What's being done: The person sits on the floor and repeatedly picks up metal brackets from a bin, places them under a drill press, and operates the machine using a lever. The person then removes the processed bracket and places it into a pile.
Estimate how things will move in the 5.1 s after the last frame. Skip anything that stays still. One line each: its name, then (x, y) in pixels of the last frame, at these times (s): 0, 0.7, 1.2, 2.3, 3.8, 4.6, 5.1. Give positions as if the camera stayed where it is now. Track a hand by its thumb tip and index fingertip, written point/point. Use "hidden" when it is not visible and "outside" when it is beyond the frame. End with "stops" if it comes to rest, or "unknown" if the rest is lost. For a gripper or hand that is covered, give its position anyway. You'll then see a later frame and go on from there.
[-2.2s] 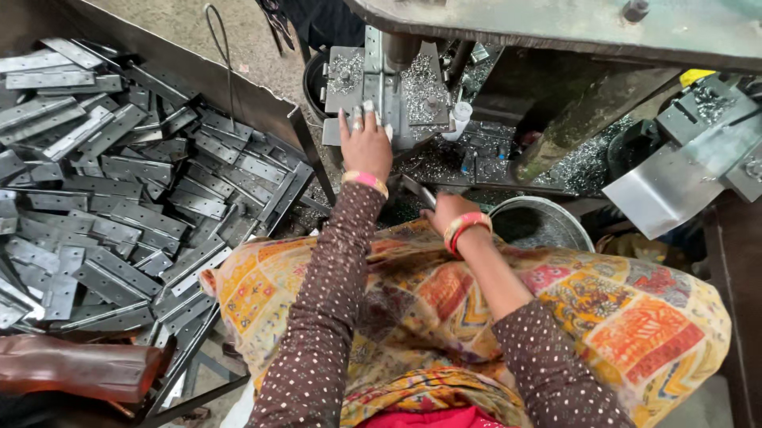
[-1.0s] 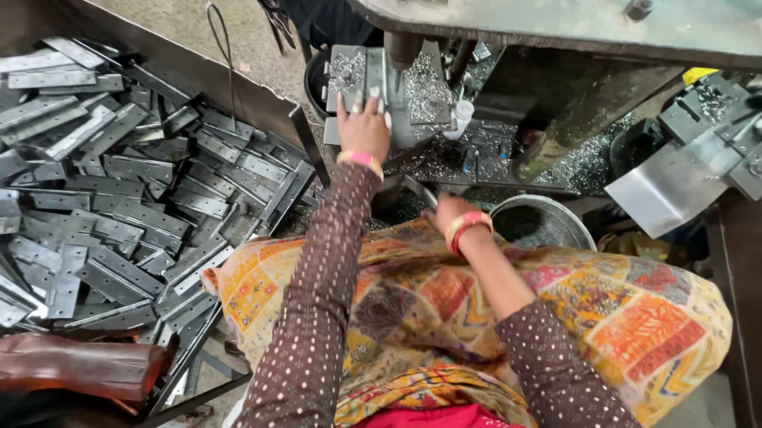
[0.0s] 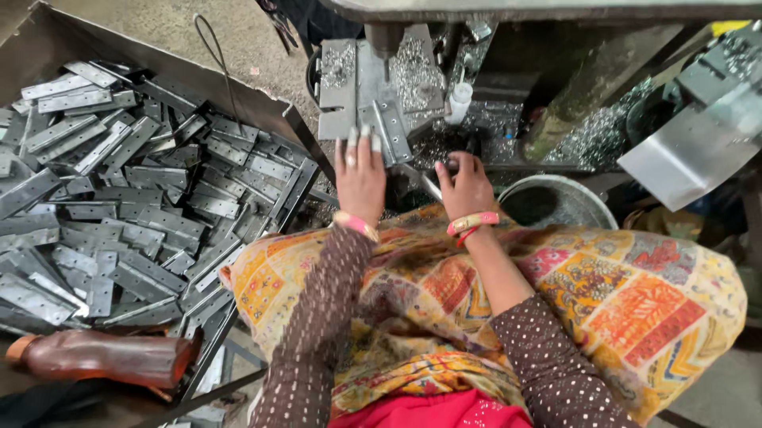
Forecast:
bent metal lever handle: (421, 180) (417, 187) (418, 179) (412, 191) (415, 192) (440, 186) (408, 177)
steel hinge bracket: (391, 131) (343, 120) (373, 98) (367, 70) (368, 63) (378, 63) (378, 63)
left hand: (379, 160)/(375, 144) (363, 132)/(351, 122) (382, 130)/(371, 126) (376, 125)/(369, 122) (379, 118)/(372, 116) (359, 140)/(351, 131) (201, 224)/(189, 223)
right hand: (438, 165)/(454, 158) (434, 169)/(450, 161) (422, 195)/(443, 188) (418, 214)/(434, 215) (420, 210)/(438, 210) (440, 209)/(460, 198) (434, 189)/(452, 180)

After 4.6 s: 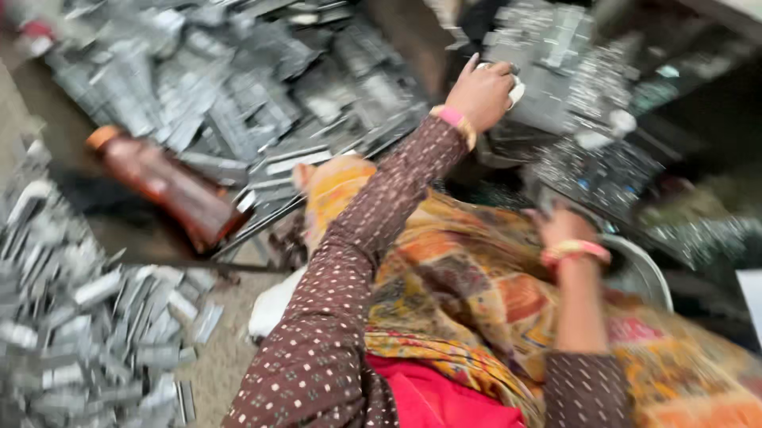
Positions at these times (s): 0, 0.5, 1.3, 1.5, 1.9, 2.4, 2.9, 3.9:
bent metal lever handle: (538, 190) (519, 166) (536, 170) (538, 172) (535, 174) (515, 183) stops
steel hinge bracket: (566, 36) (566, 36) (566, 36) (566, 36) (566, 36) (567, 4) (566, 7) hidden
steel hinge bracket: hidden hidden (374, 77) (500, 66) (540, 98) (543, 67) (546, 67) (559, 35)
left hand: (499, 104)/(495, 91) (290, 110)/(279, 103) (366, 93)/(362, 65) (474, 77)/(482, 49) (523, 142)/(512, 123) (527, 116)/(516, 106) (540, 91)/(524, 91) (532, 98)/(524, 104)
right hand: (528, 211)/(550, 212) (541, 190)/(562, 191) (537, 193)/(560, 198) (537, 194)/(559, 197) (530, 198)/(553, 199) (509, 211)/(520, 219) (516, 216)/(527, 226) (507, 211)/(521, 217)

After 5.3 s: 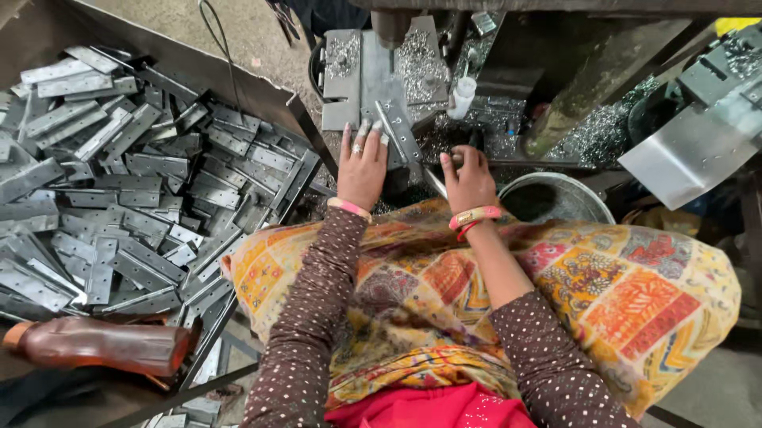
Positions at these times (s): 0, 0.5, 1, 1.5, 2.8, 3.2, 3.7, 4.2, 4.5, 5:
bent metal lever handle: (431, 178) (419, 178) (419, 173) (413, 187) (414, 198) (418, 180) (419, 186) (407, 183) (412, 175) (414, 175)
steel hinge bracket: (395, 131) (352, 99) (376, 97) (371, 89) (376, 78) (379, 68) (363, 51) (374, 67) stops
steel hinge bracket: hidden hidden hidden hidden hidden hidden hidden hidden (169, 266) (238, 145)
left hand: (385, 156)/(382, 145) (374, 116)/(372, 115) (384, 129)/(371, 119) (375, 126)/(365, 121) (384, 117)/(376, 111) (380, 112)/(375, 112) (377, 111)/(367, 105) (176, 231)/(168, 227) (148, 275)/(129, 279) (230, 160)/(214, 141)
right hand: (445, 159)/(457, 155) (437, 160)/(452, 157) (430, 165)/(447, 162) (420, 209)/(437, 207) (425, 219)/(440, 217) (425, 204)/(442, 197) (422, 213)/(437, 214) (428, 206)/(449, 190) (434, 200)/(456, 185) (425, 197)/(444, 186)

